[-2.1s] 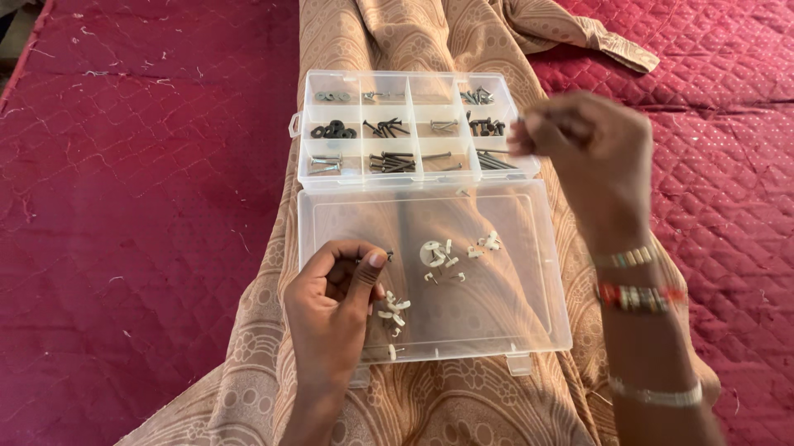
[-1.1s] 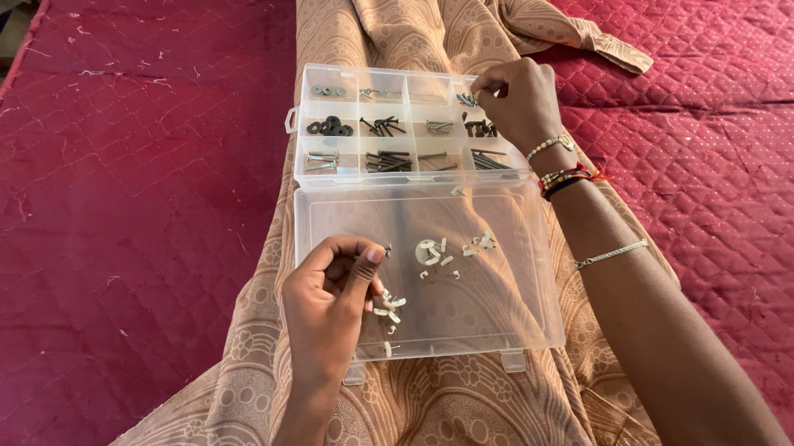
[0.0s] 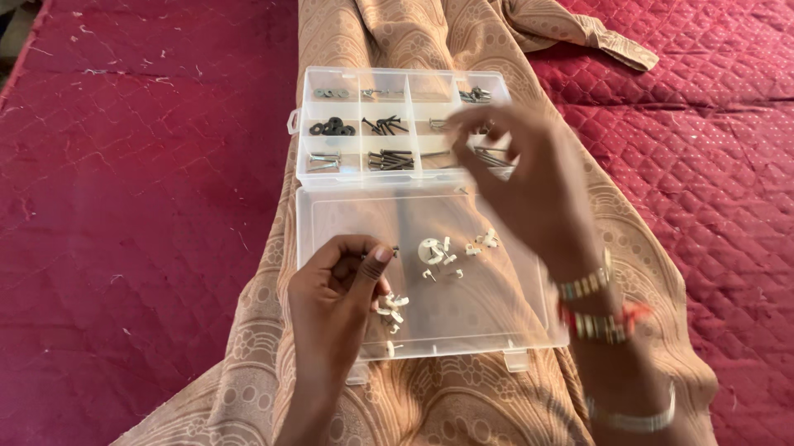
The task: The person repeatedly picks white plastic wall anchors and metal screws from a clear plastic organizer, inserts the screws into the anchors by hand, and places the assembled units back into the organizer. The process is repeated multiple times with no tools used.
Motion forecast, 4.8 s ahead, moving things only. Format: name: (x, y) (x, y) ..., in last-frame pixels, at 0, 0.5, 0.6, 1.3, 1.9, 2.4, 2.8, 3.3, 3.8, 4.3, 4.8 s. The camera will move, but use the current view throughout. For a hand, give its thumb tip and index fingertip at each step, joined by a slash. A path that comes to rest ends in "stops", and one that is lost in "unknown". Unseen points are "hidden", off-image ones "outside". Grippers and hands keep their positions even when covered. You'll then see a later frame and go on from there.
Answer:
small silver screw: (395, 250) (393, 250) (398, 247) (450, 215) (449, 213) (411, 236) (421, 231) (450, 217) (435, 220) (441, 220) (437, 227)
left hand: (387, 251)/(387, 255) (388, 251)/(390, 255) (393, 249)/(392, 251) (395, 226)/(390, 233) (372, 218)/(381, 237) (389, 225)/(389, 233) (385, 225)/(385, 234) stops
right hand: (455, 152)/(454, 136) (406, 263)/(394, 248) (414, 254)/(399, 245) (453, 229)/(453, 194) (450, 226)/(433, 217) (418, 251)/(409, 233) (428, 245)/(420, 236) (460, 224)/(440, 233) (442, 232)/(439, 215) (446, 235)/(445, 225) (445, 237)/(441, 231)

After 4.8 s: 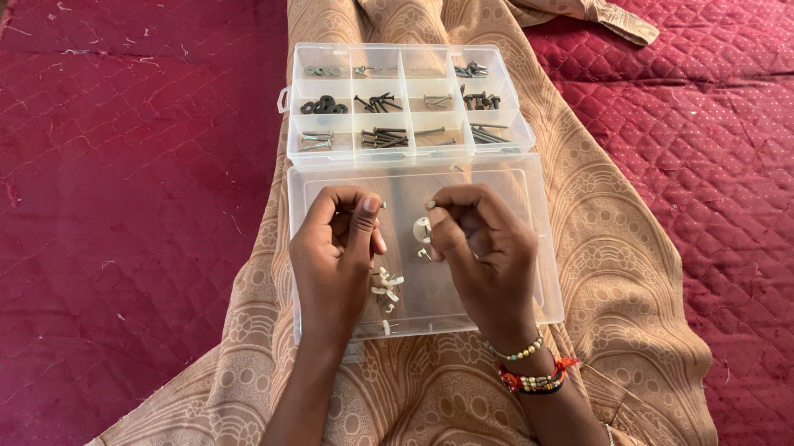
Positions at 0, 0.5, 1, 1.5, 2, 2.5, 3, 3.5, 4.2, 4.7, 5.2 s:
small silver screw: (431, 204) (464, 207) (440, 190) (445, 188) (446, 185) (484, 51) hidden hidden hidden hidden hidden
small silver screw: (382, 204) (381, 205) (382, 207) (380, 210) (380, 209) (377, 208) (383, 208) (384, 207) (380, 198) (402, 201) (436, 178)
left hand: (376, 198)/(377, 213) (376, 197)/(377, 214) (376, 200)/(377, 215) (372, 199)/(378, 217) (367, 193)/(379, 223) (367, 191)/(379, 224) (369, 190)/(377, 230) (370, 191)/(378, 229) (378, 201)/(380, 207) (380, 205)/(378, 208) (364, 201)/(376, 183)
right hand: (438, 214)/(435, 208) (472, 207)/(458, 225) (444, 204)/(441, 193) (449, 199)/(443, 194) (451, 195)/(442, 195) (490, 52)/(487, 45) (467, 52)/(475, 56) (468, 45)/(472, 45) (394, 207)/(385, 189) (419, 209)/(409, 194) (444, 197)/(436, 163)

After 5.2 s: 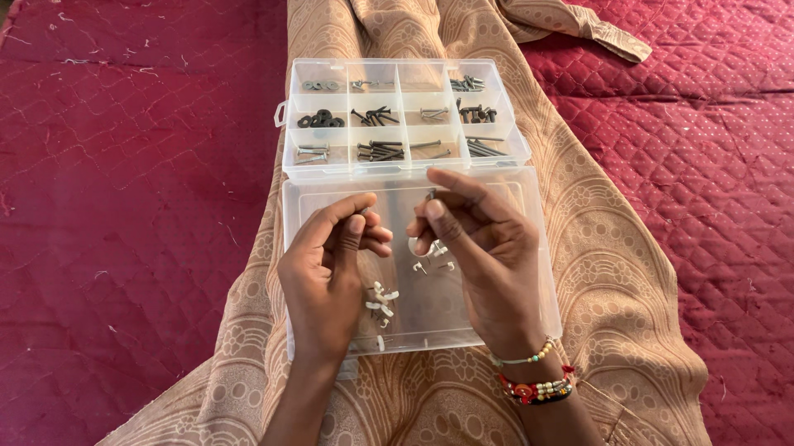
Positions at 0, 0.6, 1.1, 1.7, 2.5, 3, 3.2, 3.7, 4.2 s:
small silver screw: (432, 195) (438, 197) (406, 211) (408, 210) (445, 199) (430, 200) (431, 198) (450, 194) (448, 199)
left hand: (359, 217)/(372, 198) (386, 225)/(382, 212) (383, 226)/(380, 212) (384, 227)/(385, 208) (366, 214)/(381, 231) (378, 217)/(382, 216) (384, 220)/(379, 216) (396, 226)/(390, 219) (368, 213)/(384, 237)
right hand: (439, 213)/(432, 178) (442, 206)/(431, 205) (414, 223)/(409, 212) (416, 221)/(409, 212) (454, 204)/(439, 215) (432, 213)/(437, 202) (436, 211)/(436, 199) (455, 201)/(449, 210) (457, 201)/(442, 216)

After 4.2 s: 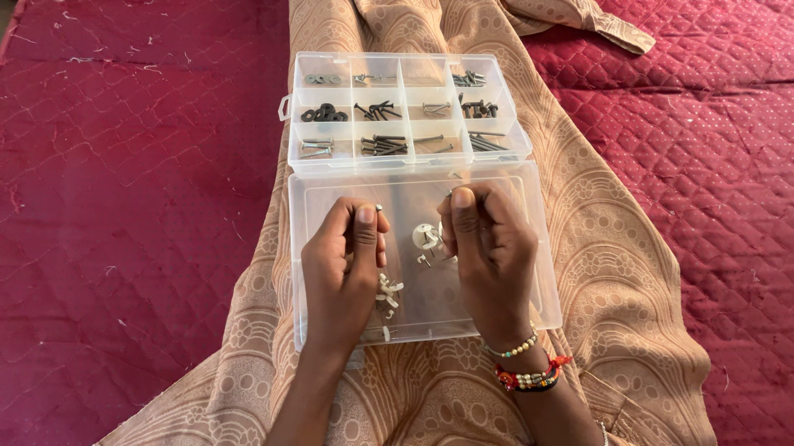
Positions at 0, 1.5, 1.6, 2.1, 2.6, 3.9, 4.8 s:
small silver screw: (450, 193) (473, 51) (457, 60) hidden hidden hidden hidden
small silver screw: (378, 207) (388, 205) (389, 206) (389, 206) (385, 207) (394, 216) (398, 215)
left hand: (371, 207)/(386, 231) (386, 212)/(392, 217) (386, 212)/(392, 218) (387, 211)/(391, 215) (385, 218)/(391, 206) (393, 224)/(398, 208) (402, 226)/(383, 201)
right hand: (459, 195)/(444, 210) (479, 47)/(476, 42) (465, 57)/(462, 55) (475, 53)/(468, 49) (466, 61)/(460, 55) (404, 228)/(397, 205) (398, 230)/(403, 216)

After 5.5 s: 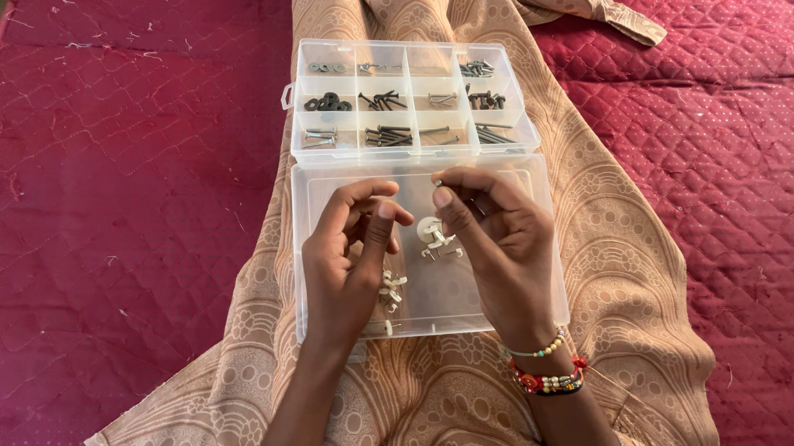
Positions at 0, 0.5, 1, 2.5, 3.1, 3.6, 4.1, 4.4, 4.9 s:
small silver screw: (438, 183) (430, 191) (412, 203) (473, 56) hidden hidden hidden hidden hidden
left hand: (394, 206)/(394, 188) (392, 206)/(397, 193) (402, 211)/(403, 191) (395, 207)/(402, 196) (395, 208)/(402, 199) (395, 210)/(397, 199) stops
right hand: (442, 200)/(440, 181) (436, 198)/(428, 196) (418, 214)/(416, 192) (475, 55)/(479, 51) (480, 60)/(476, 50) (472, 162)/(470, 143) (464, 252)/(458, 230) stops

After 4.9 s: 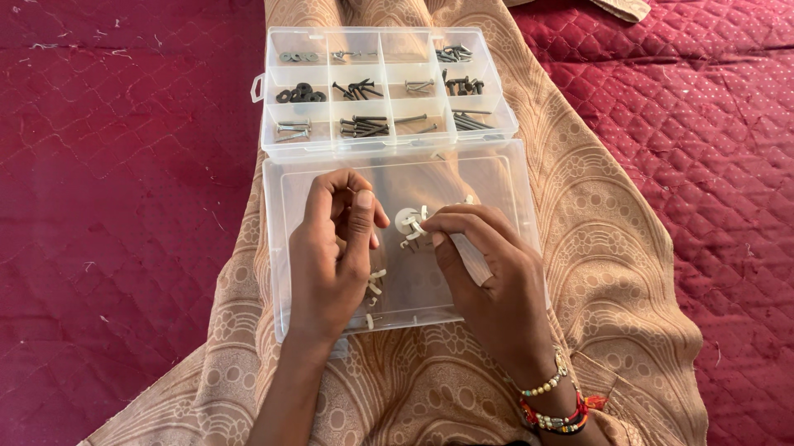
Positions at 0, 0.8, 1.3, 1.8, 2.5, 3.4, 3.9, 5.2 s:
white plastic nail clip: hidden hidden hidden hidden hidden (466, 224) (452, 246) (452, 246)
left hand: (370, 196)/(371, 191) (372, 204)/(360, 183) (376, 212)/(349, 190) (370, 209)/(337, 203) (367, 210)/(332, 204) (366, 207)/(334, 208) (369, 209)/(349, 205) (372, 207)/(362, 205)
right hand: (437, 242)/(432, 223) (438, 242)/(434, 225) (438, 242)/(434, 225) (438, 241)/(434, 224) (438, 243)/(434, 224) (489, 229)/(477, 210) (474, 240)/(479, 209) (516, 406)/(510, 415)

